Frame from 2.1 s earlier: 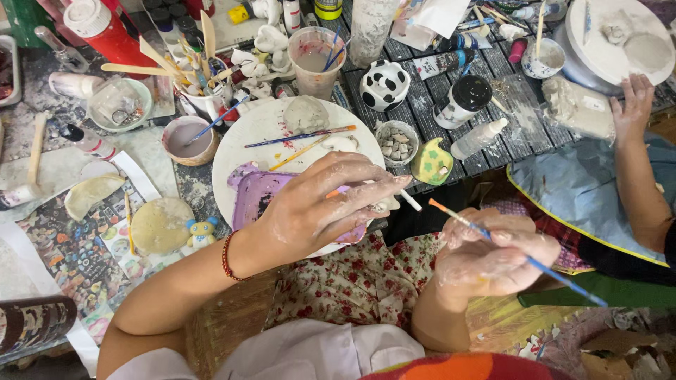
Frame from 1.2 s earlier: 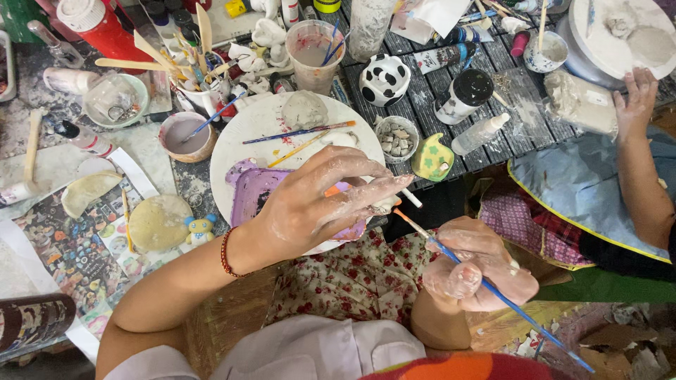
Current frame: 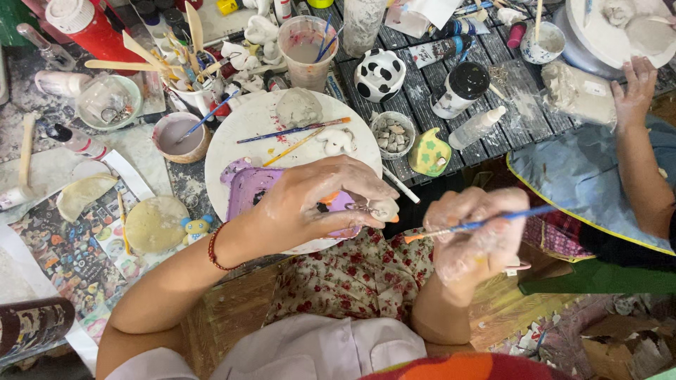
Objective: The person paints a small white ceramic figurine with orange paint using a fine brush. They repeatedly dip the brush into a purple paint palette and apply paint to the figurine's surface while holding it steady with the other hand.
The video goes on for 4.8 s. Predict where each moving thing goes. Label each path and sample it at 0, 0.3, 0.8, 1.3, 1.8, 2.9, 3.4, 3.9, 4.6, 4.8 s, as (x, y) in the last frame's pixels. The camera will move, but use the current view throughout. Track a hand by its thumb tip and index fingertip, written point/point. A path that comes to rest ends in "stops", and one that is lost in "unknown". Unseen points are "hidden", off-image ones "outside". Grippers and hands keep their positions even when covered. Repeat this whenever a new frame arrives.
small white ceramic figurine: (384, 209) (380, 222) (376, 227) (376, 228) (371, 235) (362, 246) (359, 241) (356, 243) (352, 237) (350, 232)
fine blue paintbrush with orange-coated tip: (481, 224) (483, 213) (504, 227) (497, 237) (502, 258) (515, 271) (495, 337) (497, 319) (462, 335) (421, 319)
left hand: (368, 229)/(380, 193) (361, 236)/(382, 206) (358, 237)/(380, 213) (355, 238)/(381, 214) (352, 247)/(377, 220) (351, 263)/(365, 232) (344, 258)/(351, 224) (342, 262)/(348, 229) (335, 252)/(337, 223) (331, 241)/(333, 216)
right hand: (495, 234)/(481, 217) (485, 221)/(463, 215) (494, 235)/(478, 222) (489, 243)/(476, 227) (482, 268)/(475, 244) (487, 266)/(482, 255) (468, 312)/(485, 298) (484, 316)/(487, 285) (458, 322)/(468, 305) (428, 329)/(441, 316)

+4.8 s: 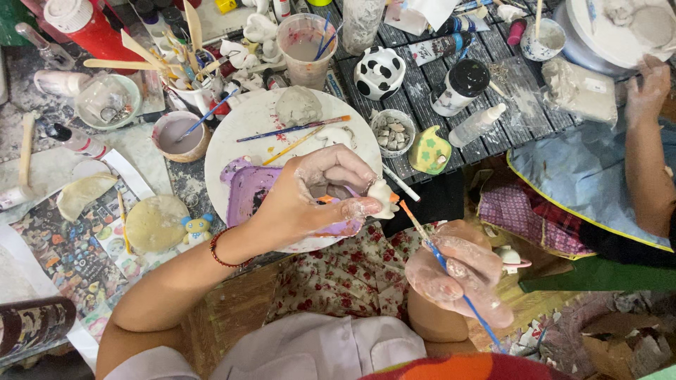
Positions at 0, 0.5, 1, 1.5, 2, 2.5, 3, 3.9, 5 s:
fine blue paintbrush with orange-coated tip: (452, 279) (450, 277) (452, 277) (449, 279) (445, 282) (489, 296) (476, 283) (492, 260) (470, 278)
left hand: (365, 208)/(365, 186) (366, 207)/(365, 185) (365, 208)/(366, 183) (369, 211)/(366, 186) (365, 211)/(366, 184) (366, 206)/(371, 191) (368, 204)/(376, 199) (358, 198)/(378, 206) (365, 195)/(379, 197)
right hand: (460, 286)/(470, 276) (450, 284)/(465, 274) (452, 285)/(464, 275) (446, 285)/(461, 274) (441, 287)/(457, 275) (480, 286)/(494, 274) (460, 272)/(480, 258) (472, 253)/(493, 241) (444, 259)/(460, 249)

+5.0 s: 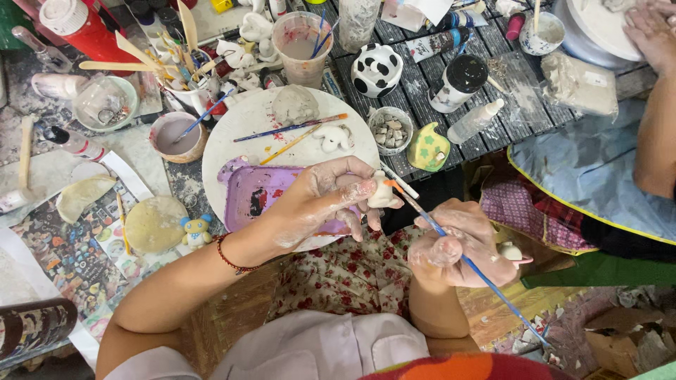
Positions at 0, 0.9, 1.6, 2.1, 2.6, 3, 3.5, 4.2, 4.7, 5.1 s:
small white ceramic figurine: (382, 192) (379, 193) (376, 196) (376, 194) (376, 195) (357, 171) (319, 164) (324, 175) (335, 180) (361, 201)
fine blue paintbrush with orange-coated tip: (471, 265) (460, 271) (475, 262) (444, 274) (444, 276) (500, 234) (371, 185) (366, 182) (414, 173) (481, 235)
left hand: (366, 185)/(379, 187) (362, 184)/(375, 189) (361, 189)/(374, 191) (361, 194)/(365, 189) (362, 195)/(367, 191) (343, 171)/(351, 155) (314, 162)/(332, 150) (316, 198)/(334, 164) (325, 202)/(344, 162) (348, 212)/(374, 193)
right hand: (445, 247)/(461, 237) (442, 251)/(461, 242) (454, 238)/(480, 239) (410, 251)/(448, 261) (410, 251)/(440, 253) (471, 216)/(488, 215) (349, 185)/(355, 185) (344, 184)/(346, 178) (388, 167)/(385, 169) (460, 232)/(477, 220)

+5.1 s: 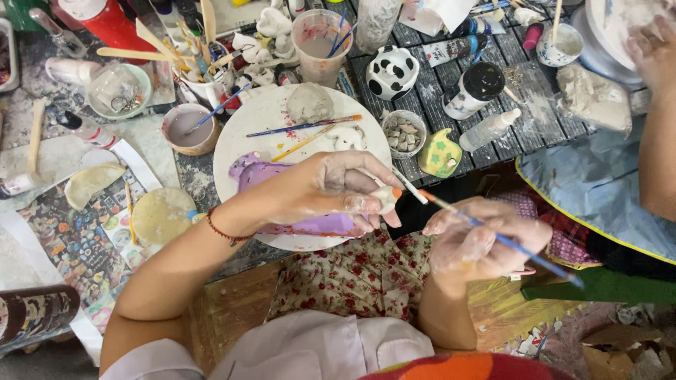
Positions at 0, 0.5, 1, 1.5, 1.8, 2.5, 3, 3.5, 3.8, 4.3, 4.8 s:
small white ceramic figurine: (384, 198) (383, 211) (382, 214) (381, 207) (380, 202) (381, 197) stops
fine blue paintbrush with orange-coated tip: (501, 239) (487, 281) (490, 287) (483, 273) (482, 268) (466, 266) (451, 261) (450, 259) (449, 260) (453, 259) (446, 261)
left hand: (372, 207)/(397, 191) (370, 229)/(391, 196) (372, 229)/(390, 198) (371, 228)/(389, 193) (372, 223)/(387, 188) (372, 219)/(387, 183) (373, 218)/(386, 183) (372, 214)/(387, 182) (372, 217)/(387, 184) (376, 187)/(386, 189) (373, 187)/(384, 194)
right hand: (480, 234)/(496, 224) (454, 262)/(475, 253) (457, 260)/(466, 249) (450, 252)/(460, 246) (448, 244)/(458, 239) (440, 237)/(453, 238) (428, 240)/(446, 237) stops

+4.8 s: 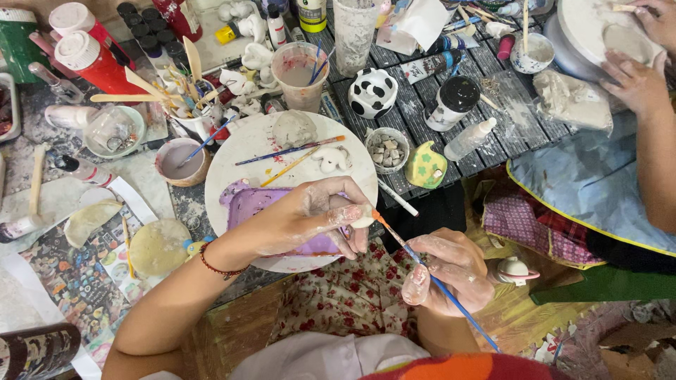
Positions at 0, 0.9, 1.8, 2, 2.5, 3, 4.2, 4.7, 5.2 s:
fine blue paintbrush with orange-coated tip: (436, 282) (447, 287) (446, 288) (448, 293) (442, 298) (440, 299) (457, 308) (448, 286) (442, 296)
left hand: (354, 213)/(367, 218) (354, 209)/(364, 221) (355, 206)/(367, 222) (353, 209)/(363, 225) (353, 220)/(365, 229) (353, 222)/(363, 231) (348, 198)/(363, 239) (345, 203)/(368, 241) (348, 206)/(371, 242)
right hand: (414, 261)/(437, 260) (416, 261)/(434, 262) (417, 261)/(438, 264) (421, 265)/(440, 272) (413, 266)/(432, 271) (406, 271)/(426, 281) (427, 276)/(442, 277) (416, 275)/(441, 264) (417, 266)/(428, 269)

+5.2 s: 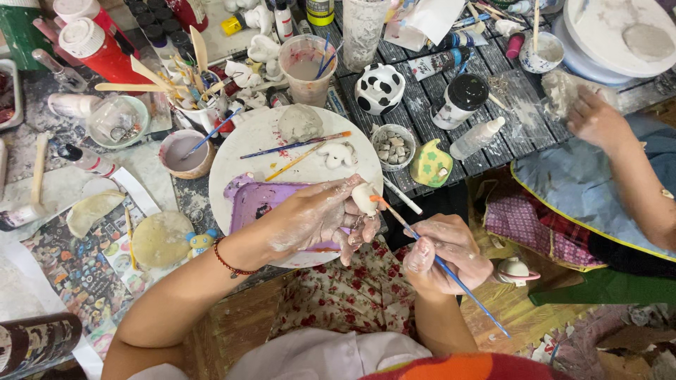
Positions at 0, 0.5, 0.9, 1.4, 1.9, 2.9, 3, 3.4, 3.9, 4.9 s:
fine blue paintbrush with orange-coated tip: (441, 266) (450, 270) (452, 275) (445, 280) (489, 267) (513, 265) (511, 258) (509, 258) (511, 249) (513, 241)
left hand: (352, 178)/(374, 215) (353, 176)/(376, 212) (353, 179)/(377, 213) (353, 185)/(379, 211) (366, 227)/(369, 192) (368, 255)/(384, 234) (370, 255)/(387, 239) (374, 262)/(396, 258) (375, 267)/(401, 264) (373, 267)/(405, 261)
right hand: (418, 238)/(429, 241) (424, 238)/(438, 244) (423, 238)/(436, 248) (417, 252)/(428, 255) (476, 257)/(495, 248) (503, 264)/(489, 248) (501, 262)/(484, 248) (489, 262)/(474, 252) (483, 257)/(465, 250) (492, 245)/(474, 240)

